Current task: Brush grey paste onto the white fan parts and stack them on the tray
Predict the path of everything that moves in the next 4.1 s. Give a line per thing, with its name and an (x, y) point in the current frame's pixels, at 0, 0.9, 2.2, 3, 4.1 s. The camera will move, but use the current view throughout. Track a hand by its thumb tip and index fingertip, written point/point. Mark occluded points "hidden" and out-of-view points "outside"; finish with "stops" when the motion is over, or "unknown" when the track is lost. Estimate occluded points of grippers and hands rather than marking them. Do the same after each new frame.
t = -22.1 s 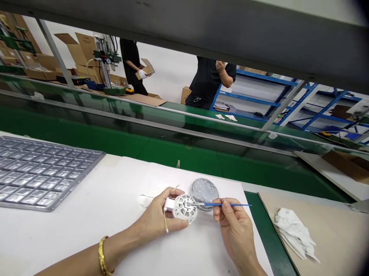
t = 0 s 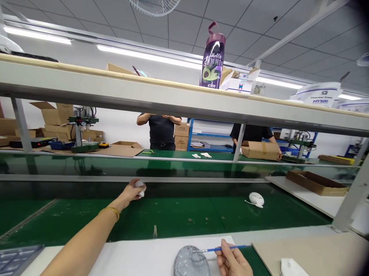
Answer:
thin blue paintbrush: hidden (229, 254) outside outside outside
white round fan part: (140, 188) outside outside outside outside
left hand: (144, 184)/(142, 180) outside outside outside outside

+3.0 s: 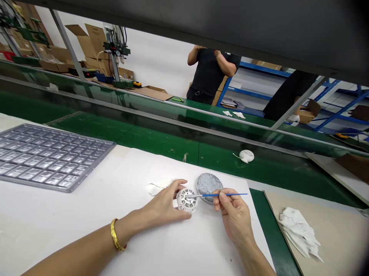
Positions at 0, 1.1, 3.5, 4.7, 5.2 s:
thin blue paintbrush: (218, 195) (223, 194) (245, 185) (243, 184) (242, 184)
white round fan part: (187, 201) (185, 201) (68, 138) hidden hidden
white round fan part: (246, 156) (246, 156) (246, 156) (185, 132) (198, 163)
left hand: (188, 217)/(187, 184) (187, 217)/(187, 184) (150, 141)/(148, 126) (181, 136)/(179, 128) (182, 172)/(179, 157)
right hand: (222, 194)/(221, 194) (226, 193)/(225, 193) (243, 184)/(239, 183) (243, 179)/(239, 183) (244, 180)/(241, 184)

